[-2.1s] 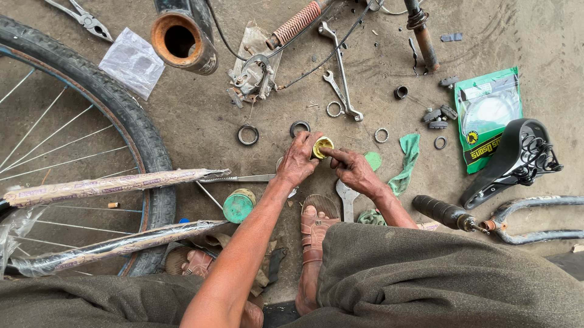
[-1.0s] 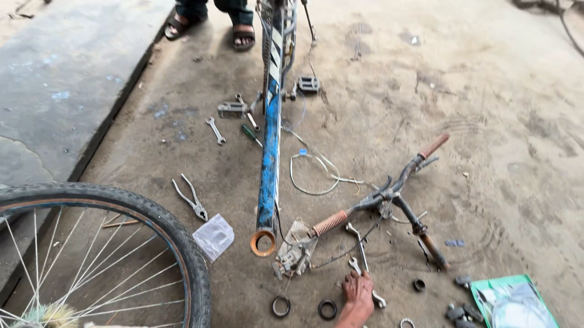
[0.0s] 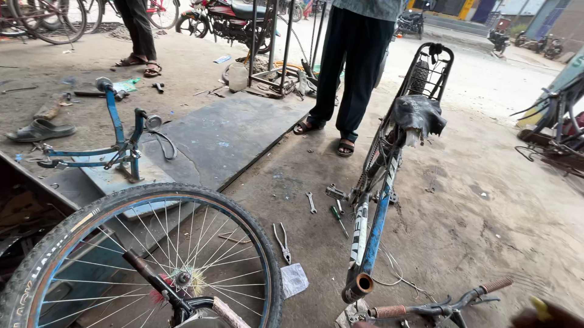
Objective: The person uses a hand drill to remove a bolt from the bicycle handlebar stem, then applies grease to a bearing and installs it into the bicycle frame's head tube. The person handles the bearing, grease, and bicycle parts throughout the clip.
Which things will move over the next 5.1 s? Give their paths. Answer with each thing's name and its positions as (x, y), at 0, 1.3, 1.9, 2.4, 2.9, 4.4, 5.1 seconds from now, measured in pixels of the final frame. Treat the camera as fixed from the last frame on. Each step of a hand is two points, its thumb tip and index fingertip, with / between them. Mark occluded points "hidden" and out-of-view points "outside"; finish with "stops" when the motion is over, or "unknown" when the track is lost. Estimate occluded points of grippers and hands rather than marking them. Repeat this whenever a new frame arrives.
caged ball bearing ring: hidden (305, 285) (314, 289) (326, 299) (330, 303) (338, 304) (339, 300)
right hand: (482, 307)/(493, 280) (379, 299)/(381, 272) (374, 319)/(372, 288) outside/(347, 300) outside/(347, 308) outside/(360, 313) outside/(354, 317)

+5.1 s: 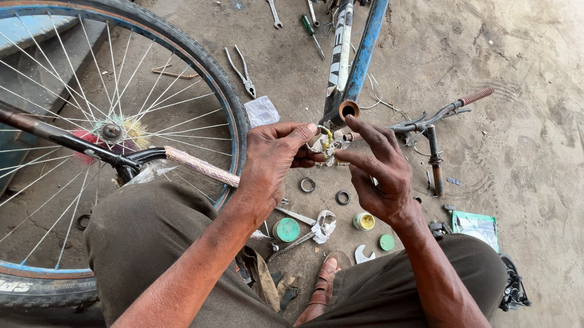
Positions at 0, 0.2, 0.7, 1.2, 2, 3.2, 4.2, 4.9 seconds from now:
caged ball bearing ring: (319, 139) (320, 143) (325, 135) (326, 132) (327, 150) (330, 149) (332, 146) (329, 137)
left hand: (311, 129)/(316, 132) (313, 132)/(318, 134) (316, 132)/(320, 130) (315, 131)/(318, 129) (324, 147)/(327, 142) (321, 144)/(323, 144) (321, 145)/(329, 144) (318, 138)/(323, 138)
right hand: (356, 165)/(335, 153) (352, 164)/(333, 142) (356, 161)/(349, 136) (354, 165)/(339, 152) (357, 164)/(326, 151) (351, 158)/(349, 139) (356, 156)/(360, 136) (360, 157)/(345, 150)

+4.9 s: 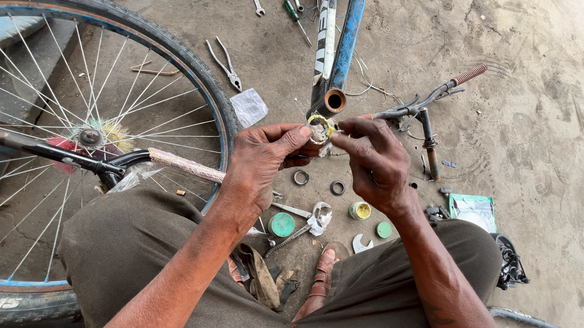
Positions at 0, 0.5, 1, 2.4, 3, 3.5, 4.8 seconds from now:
right hand: (351, 148)/(335, 141) (347, 154)/(364, 104) (352, 151)/(363, 118) (335, 164)/(345, 132) (330, 163)/(344, 124) (343, 156)/(373, 111) (327, 162)/(395, 101)

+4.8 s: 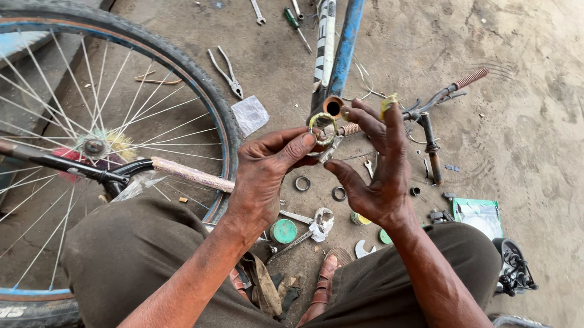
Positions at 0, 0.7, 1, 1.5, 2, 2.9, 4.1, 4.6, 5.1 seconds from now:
caged ball bearing ring: (322, 128) (333, 152) (331, 149) (308, 127) (306, 122) (313, 124) (310, 123) (286, 103) (295, 94)
left hand: (306, 141)/(313, 132) (314, 146)/(327, 154) (314, 147)/(323, 146) (293, 127)/(303, 129) (291, 124)/(301, 126) (298, 130)/(306, 124) (293, 129)/(301, 126) (278, 105)/(283, 105) (290, 94)/(293, 96)
right hand: (327, 168)/(392, 108) (331, 173)/(382, 112) (333, 171)/(380, 117) (328, 174)/(349, 139) (335, 164)/(325, 126) (325, 181)/(318, 141) (322, 182)/(314, 148) (363, 134)/(345, 105) (369, 139)/(353, 118)

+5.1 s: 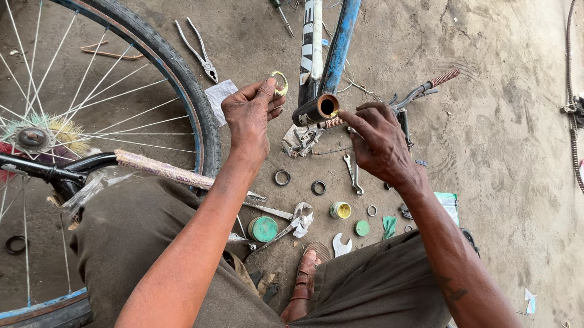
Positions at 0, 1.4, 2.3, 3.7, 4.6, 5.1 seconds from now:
caged ball bearing ring: (278, 84) (290, 97) (296, 98) (296, 96) (290, 91) (286, 75)
left hand: (273, 84)/(276, 85) (285, 94)/(290, 99) (291, 97)/(296, 99) (291, 94)/(294, 96) (284, 88)/(288, 91) (276, 74)/(280, 78)
right hand: (352, 135)/(338, 113) (304, 135)/(322, 103) (334, 141)/(324, 105) (312, 131)/(319, 105) (354, 150)/(352, 136) (339, 228)/(342, 219)

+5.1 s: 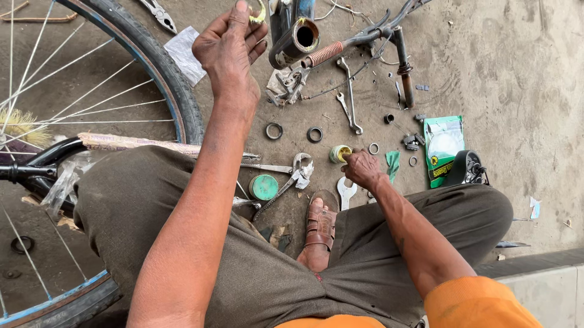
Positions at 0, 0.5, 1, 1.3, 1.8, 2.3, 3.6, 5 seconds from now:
left hand: (242, 10)/(248, 15) (250, 10)/(255, 14) (258, 13)/(263, 14) (253, 13)/(258, 15) (249, 13)/(255, 15) (248, 11)/(254, 15) (241, 14)/(247, 18) (238, 15)/(243, 19)
right hand: (342, 171)/(344, 163) (346, 167)/(348, 158) (356, 76)/(346, 40) (359, 52)/(316, 35) (371, 45)/(317, 34) (358, 56)/(319, 38) (308, 77)/(317, 43) (294, 87)/(311, 46)

